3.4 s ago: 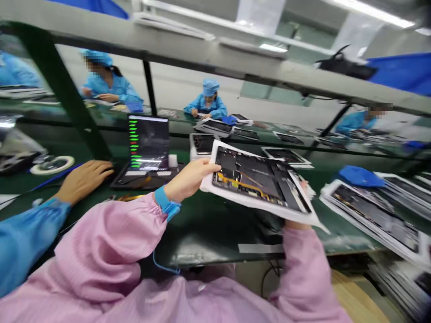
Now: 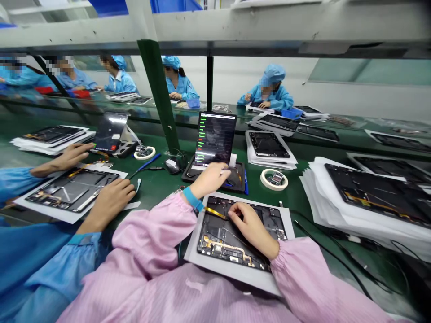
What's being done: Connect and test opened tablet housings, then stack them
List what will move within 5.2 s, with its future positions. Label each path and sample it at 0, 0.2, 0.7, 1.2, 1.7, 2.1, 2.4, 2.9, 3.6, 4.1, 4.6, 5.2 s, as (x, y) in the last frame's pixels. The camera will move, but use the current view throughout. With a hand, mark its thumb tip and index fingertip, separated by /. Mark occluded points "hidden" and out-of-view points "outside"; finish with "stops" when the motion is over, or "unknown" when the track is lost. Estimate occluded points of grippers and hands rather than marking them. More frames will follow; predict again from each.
black cable with straight plug: (302, 228) (302, 228) (298, 224) (301, 244) (299, 247) (297, 253) (306, 250) (300, 252) (298, 248) stops
left hand: (229, 176)/(229, 172) (223, 162)/(223, 150) (258, 205)/(254, 207) (258, 208)/(254, 208) (264, 208)/(257, 210) (266, 211)/(258, 214) (265, 211)/(257, 215) (265, 211)/(256, 215) (248, 181)/(246, 180) (195, 163)/(197, 160) (197, 163)/(196, 160) (207, 162)/(207, 152)
right hand: (230, 212)/(231, 214) (230, 212)/(231, 216) (291, 216)/(289, 217) (300, 242)/(295, 243) (300, 246)/(297, 246) (296, 255)/(288, 251) (300, 254)/(297, 238) (302, 254)/(293, 250) (293, 249)/(290, 245) stops

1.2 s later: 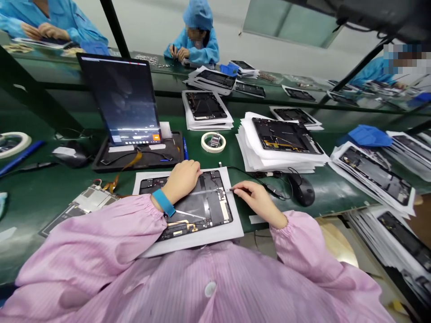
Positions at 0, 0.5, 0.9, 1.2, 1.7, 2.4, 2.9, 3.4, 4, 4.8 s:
black cable with straight plug: (238, 189) (236, 193) (235, 198) (241, 193) (237, 196) (236, 193) stops
left hand: (201, 173)/(197, 173) (205, 171)/(199, 175) (207, 173)/(201, 178) (206, 173)/(200, 179) (206, 174)/(199, 179) (179, 148)/(179, 147) (112, 141)/(115, 136) (116, 140)/(113, 136) (125, 136)/(121, 122) (141, 130)/(136, 112)
right hand: (235, 190)/(232, 191) (234, 193)/(233, 194) (232, 201)/(227, 200) (235, 199)/(232, 187) (236, 198)/(230, 198) (231, 197)/(229, 194) stops

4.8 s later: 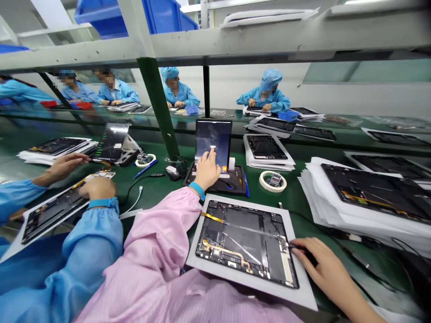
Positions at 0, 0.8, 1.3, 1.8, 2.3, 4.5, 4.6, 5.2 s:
black cable with angled connector: (281, 205) (281, 205) (293, 213) (296, 251) (290, 252) stops
left hand: (216, 165)/(216, 153) (267, 211)/(257, 215) (265, 213)/(255, 217) stops
right hand: (295, 250)/(291, 245) (298, 253)/(298, 251) (296, 219)/(285, 214) (296, 247)/(298, 251) (286, 256)/(284, 238) (332, 249)/(327, 240) (303, 244)/(306, 248) (295, 246)/(300, 262)

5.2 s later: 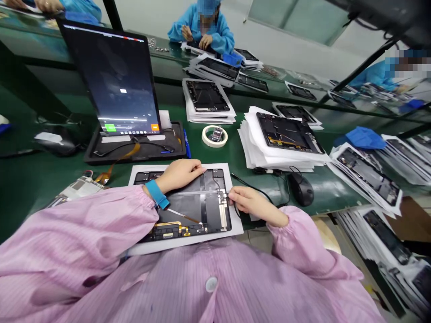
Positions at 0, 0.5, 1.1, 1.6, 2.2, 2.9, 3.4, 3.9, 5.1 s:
black cable with angled connector: (230, 196) (231, 196) (236, 194) (232, 195) (232, 195) (232, 195) (232, 195) (230, 184) hidden
blue pry tool: (187, 144) (187, 144) (187, 144) (187, 144) (187, 144) (187, 144) (187, 144) (187, 144) (252, 174)
right hand: (232, 193)/(235, 202) (227, 194)/(232, 203) (236, 191)/(234, 187) (228, 197)/(230, 183) (313, 184)/(310, 180) unknown

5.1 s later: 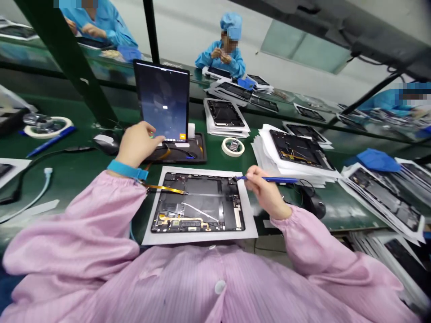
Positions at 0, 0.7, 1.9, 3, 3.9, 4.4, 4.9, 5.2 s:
opened black tablet housing on white sheet: (199, 202) (199, 202) (199, 202) (223, 137) hidden hidden hidden hidden
orange flex ribbon cable: (166, 189) (181, 189) (170, 184) (156, 132) (161, 159) (166, 166) hidden hidden
blue pry tool: (269, 179) (257, 188) (211, 155) stops
right hand: (247, 173)/(248, 174) (239, 185)/(243, 189) (226, 117)/(239, 110) (243, 122)/(240, 125) unknown

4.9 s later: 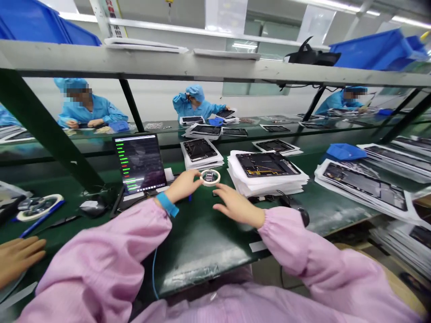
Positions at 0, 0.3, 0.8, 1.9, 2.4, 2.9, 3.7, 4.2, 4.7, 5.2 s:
opened black tablet housing on white sheet: (267, 164) (267, 164) (267, 164) (272, 161) (272, 163) (240, 198) (203, 226) (199, 233) (189, 233) (189, 233)
orange flex ribbon cable: hidden hidden hidden hidden (144, 219) (144, 219) (140, 213) (147, 214) (155, 228) (158, 230)
left hand: (202, 180)/(202, 178) (207, 159)/(206, 156) (216, 162)/(214, 158) (252, 154)/(252, 156) (265, 167)/(260, 164) (196, 216)/(198, 210) (151, 207)/(149, 206) (159, 210)/(162, 211) (167, 225)/(170, 228) (167, 229)/(171, 231)
right hand: (214, 205)/(212, 192) (207, 204)/(205, 195) (210, 204)/(207, 196) (213, 203)/(213, 202) unknown

